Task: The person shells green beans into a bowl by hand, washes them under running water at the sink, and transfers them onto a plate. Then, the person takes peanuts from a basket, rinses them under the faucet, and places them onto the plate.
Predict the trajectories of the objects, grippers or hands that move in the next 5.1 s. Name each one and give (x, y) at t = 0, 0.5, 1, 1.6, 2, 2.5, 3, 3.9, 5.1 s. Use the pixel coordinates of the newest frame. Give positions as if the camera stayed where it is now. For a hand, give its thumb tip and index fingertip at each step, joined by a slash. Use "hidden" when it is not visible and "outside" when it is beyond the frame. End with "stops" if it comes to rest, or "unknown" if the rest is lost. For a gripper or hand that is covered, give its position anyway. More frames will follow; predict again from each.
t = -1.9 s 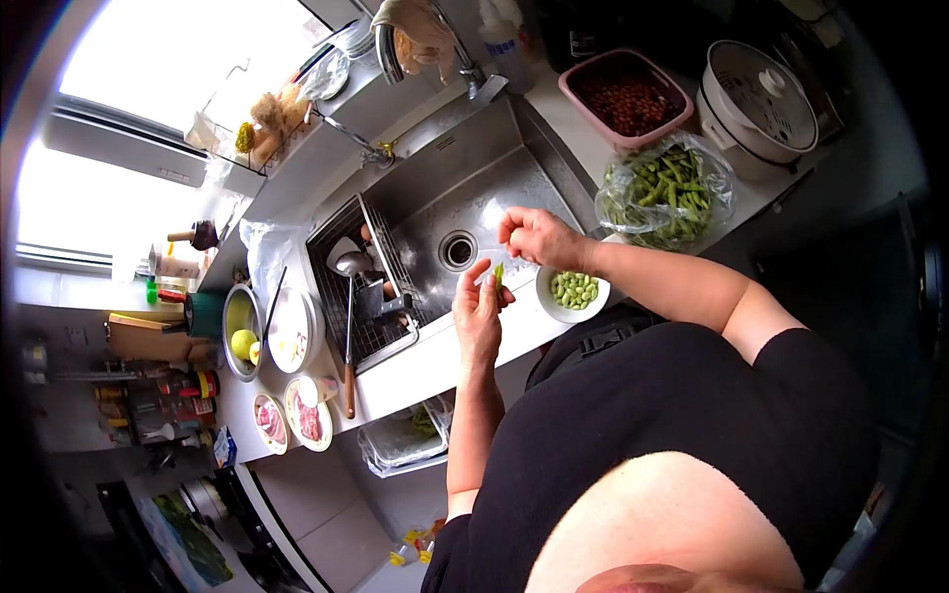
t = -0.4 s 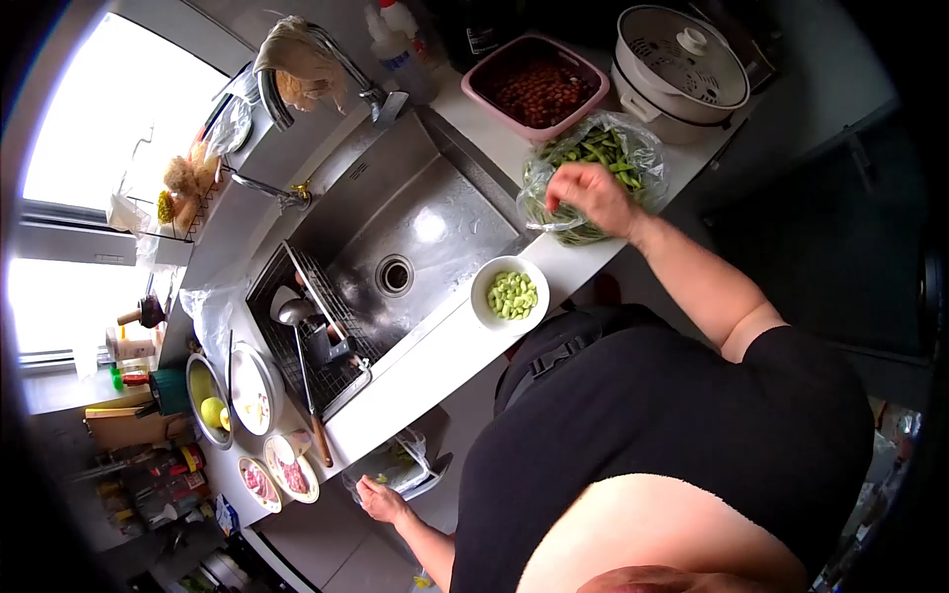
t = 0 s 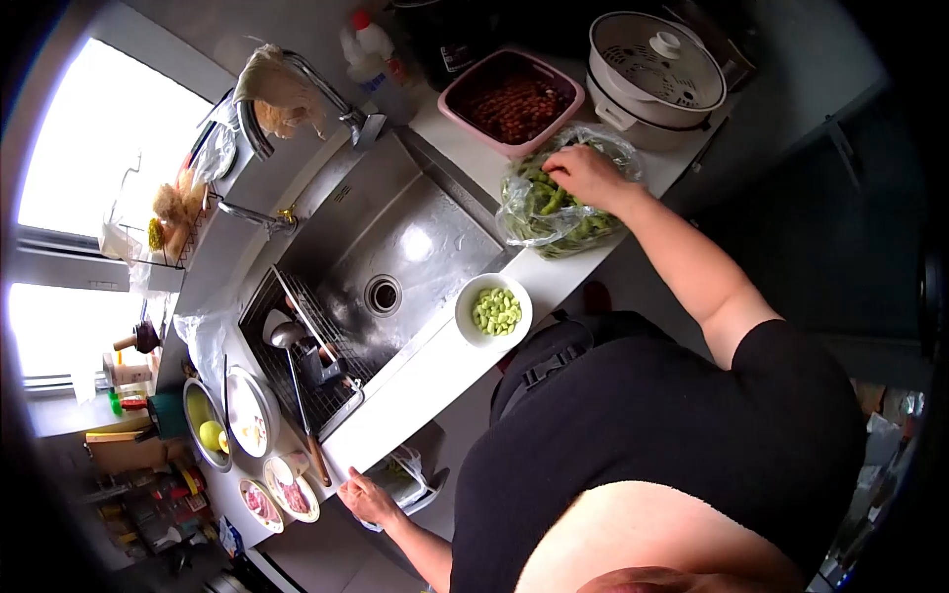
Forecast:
green bean pod: hidden (574, 173) (473, 291) (455, 301) (451, 305) (438, 308) (446, 296) (456, 297) (454, 307)
left hand: (351, 469)/(366, 484) (381, 396)/(387, 396) (487, 306)/(471, 283) (465, 310)/(463, 299) (451, 313)/(464, 304) (448, 313)/(456, 315) (445, 298)/(449, 306) (456, 298)/(470, 312) (455, 329)/(452, 321)
right hand: (553, 175)/(549, 170) (570, 171)/(574, 167) (484, 295)/(481, 291) (466, 310)/(471, 303) (453, 300)/(460, 307) (441, 316)/(447, 306) (447, 307)/(449, 299) (464, 299)/(465, 299) (461, 321)/(463, 319)

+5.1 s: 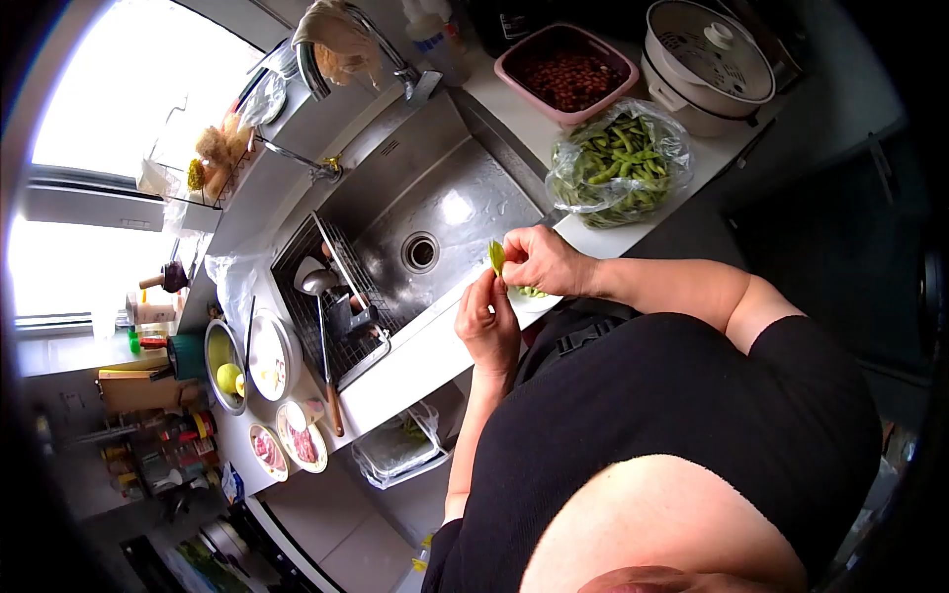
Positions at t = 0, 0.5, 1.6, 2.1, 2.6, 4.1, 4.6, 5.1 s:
green bean pod: (497, 258) (489, 262) (387, 396) hidden hidden hidden hidden hidden
green bean pod: hidden hidden hidden (639, 147) (496, 258) (457, 290) (440, 341) hidden
left hand: (495, 280)/(493, 271) (481, 274)/(491, 277) (382, 407)/(381, 400) (387, 389)/(382, 383) (502, 268)/(497, 254) (459, 289)/(470, 298) (434, 339)/(439, 344) (389, 419)/(378, 423)
right hand: (502, 272)/(504, 271) (504, 270)/(506, 263) (606, 163)/(608, 162) (644, 153)/(645, 147) (507, 254)/(501, 248) (461, 298)/(461, 292) (521, 285)/(520, 271) (623, 159)/(634, 157)

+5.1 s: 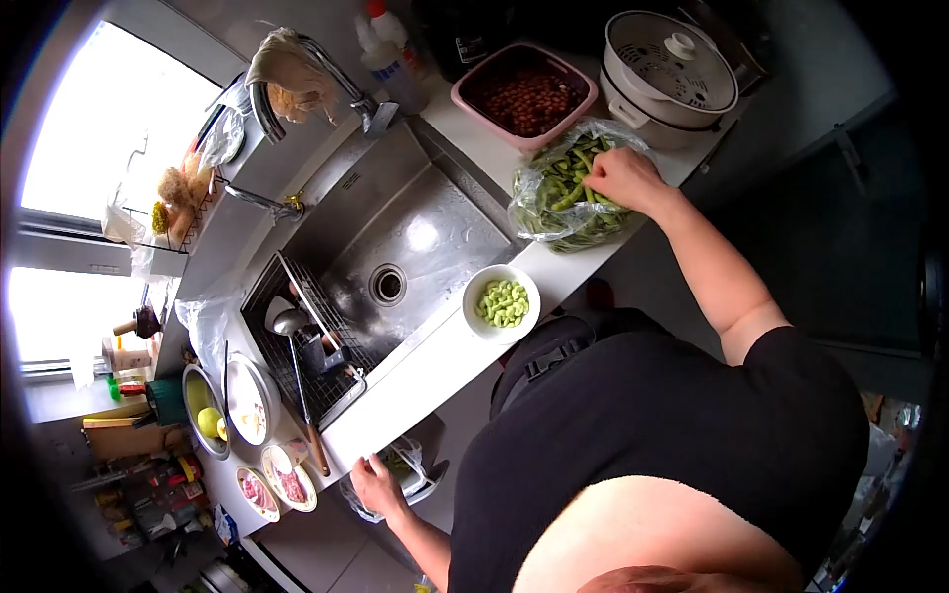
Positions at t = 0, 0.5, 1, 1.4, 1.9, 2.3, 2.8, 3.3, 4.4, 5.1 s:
green bean pod: (589, 191) (544, 208) (468, 291) (462, 301) (449, 303) (450, 306) (457, 309) (459, 305) (453, 300) (461, 316)
left hand: (373, 457)/(363, 461) (436, 331)/(433, 322) (474, 304)/(467, 291) (472, 312)/(462, 305) (459, 315)/(453, 310) (447, 320)/(455, 307) (463, 319)/(461, 318) (451, 311)/(459, 315) (454, 317)/(464, 310) (449, 314)/(462, 321)
right hand: (586, 182)/(597, 180) (553, 208)/(545, 207) (477, 290)/(472, 288) (471, 303)/(472, 299) (458, 312)/(464, 303) (457, 296)/(463, 300) (465, 318)/(458, 301) (485, 307)/(481, 300) (464, 307)/(470, 303) (463, 328)/(465, 325)

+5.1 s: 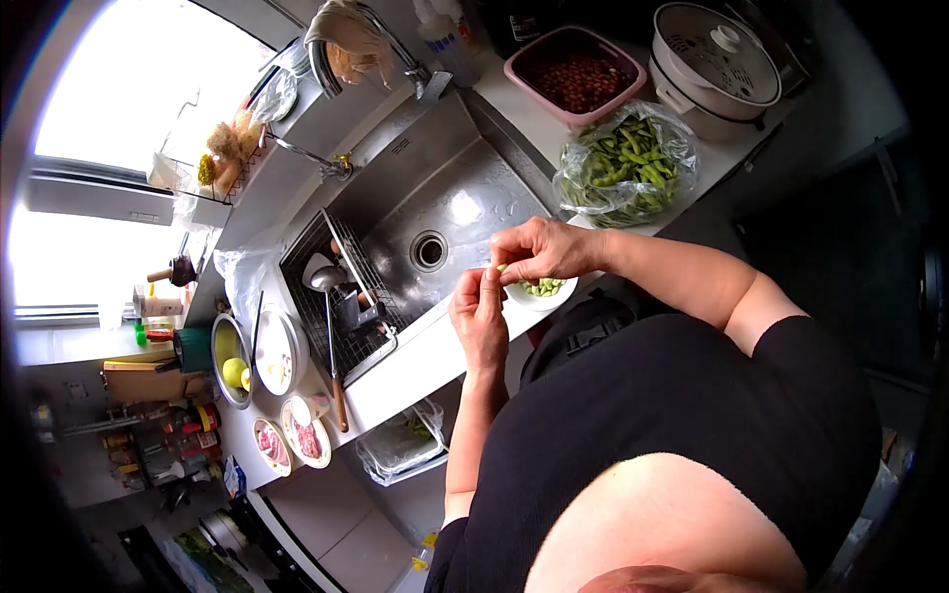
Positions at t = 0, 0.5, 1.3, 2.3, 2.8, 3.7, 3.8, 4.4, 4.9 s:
small white bowl: (541, 283) (541, 283) (527, 272) (409, 256) (392, 190) (383, 170) stops
green bean pod: (500, 271) (414, 326) hidden hidden hidden hidden hidden hidden hidden
left hand: (488, 269)/(500, 278) (413, 345)/(421, 341) (407, 406)/(389, 403) (407, 226)/(434, 223) (376, 191)/(393, 187) (371, 181)/(387, 174) (374, 182)/(390, 175) (378, 183)/(394, 175) (380, 176)/(379, 171)
right hand: (501, 281)/(503, 280) (539, 269)/(538, 258) (570, 269)/(571, 247) (463, 244)/(462, 234) (440, 89)/(431, 71) (438, 94)/(429, 71) (436, 93)/(432, 69) (429, 70)/(443, 69) (428, 152)/(420, 170)

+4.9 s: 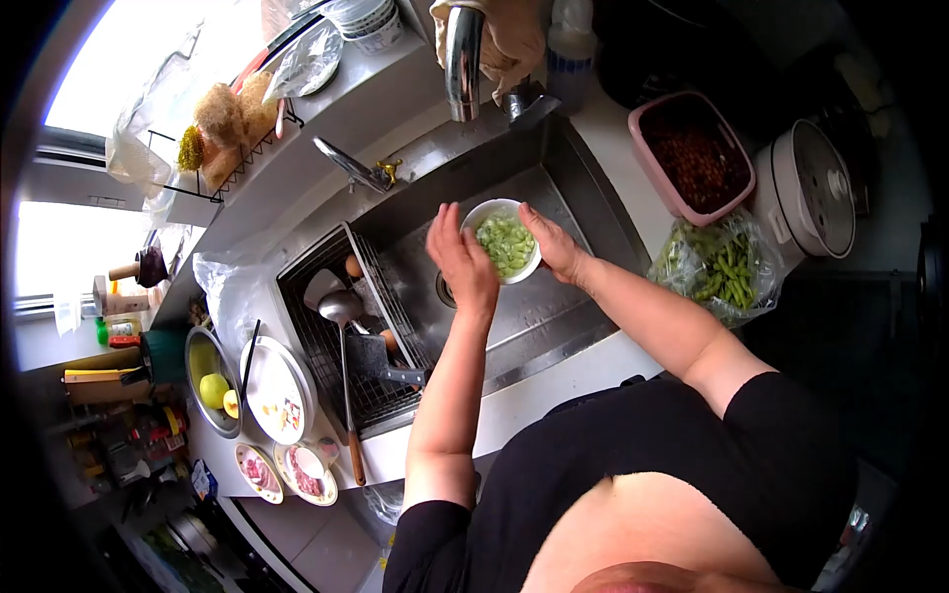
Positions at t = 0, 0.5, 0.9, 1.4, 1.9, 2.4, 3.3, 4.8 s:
small white bowl: (501, 242) (498, 253) (501, 256) (503, 258) (505, 264) (505, 268) (520, 253) (506, 247)
left hand: (460, 225)/(455, 213) (520, 259)/(514, 246) (528, 255)/(524, 242) (521, 257)/(524, 241) (507, 252)/(507, 240) (520, 266)/(522, 249) (544, 254)/(538, 239) (525, 243)/(524, 228)
right hand: (525, 205)/(500, 217) (523, 220)/(499, 224) (531, 217)/(503, 228) (532, 222)/(502, 229) (532, 226)/(505, 237) (533, 229)/(511, 239) (529, 228)/(531, 221) (492, 259)/(509, 218)

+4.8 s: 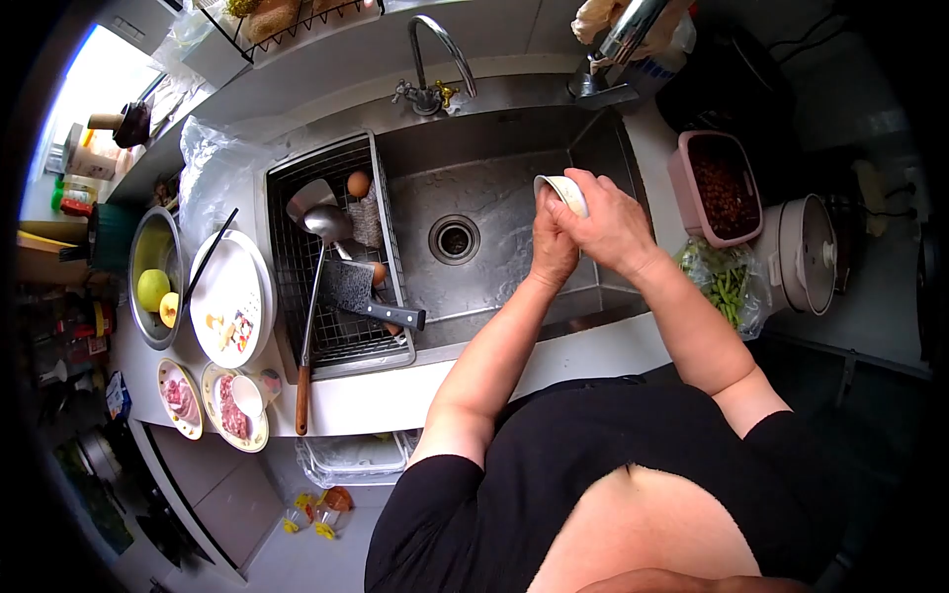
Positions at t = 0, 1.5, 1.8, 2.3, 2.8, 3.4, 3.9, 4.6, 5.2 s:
small white bowl: (560, 200) (493, 208) (474, 199) (464, 172) (468, 179) (465, 202) (490, 208) (474, 211) (497, 205)
left hand: (578, 203)/(577, 190) (455, 202)/(467, 196) (430, 202)/(444, 194) (423, 180)/(435, 173) (428, 186)/(443, 181) (427, 207)/(439, 201) (451, 208)/(467, 198) (434, 209)/(449, 200) (457, 198)/(474, 193)
right hand: (554, 204)/(573, 175) (506, 163)/(503, 184) (443, 90)/(455, 93) (444, 93)/(452, 100) (445, 85)/(454, 98) (446, 86)/(454, 98) (448, 84)/(455, 98) (429, 92)/(462, 116) (443, 108)/(466, 106)

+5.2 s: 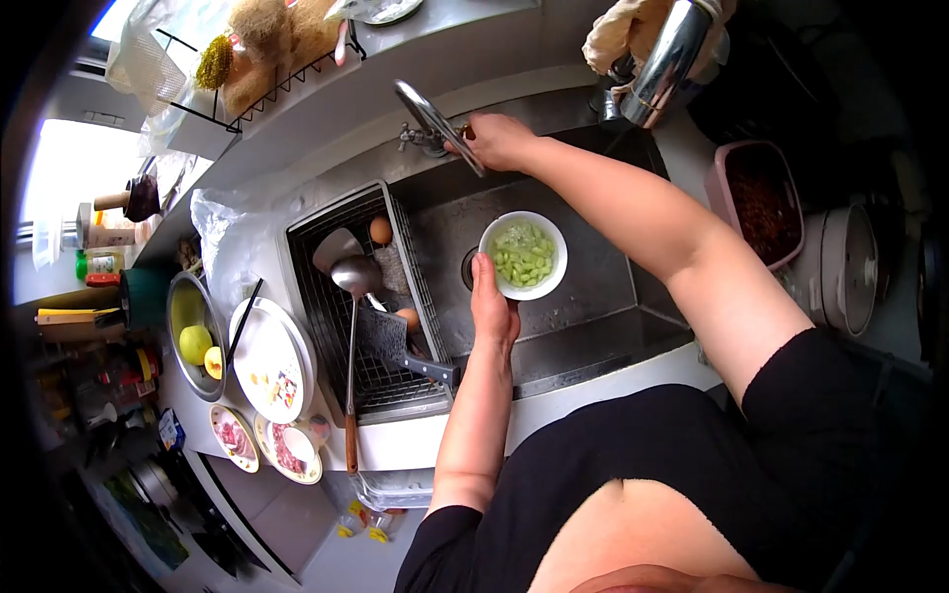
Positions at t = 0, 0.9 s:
small white bowl: (522, 255) (556, 274)
left hand: (479, 254)/(497, 242) (513, 271)/(533, 256)
right hand: (452, 154)/(478, 143) (554, 300)/(541, 288)

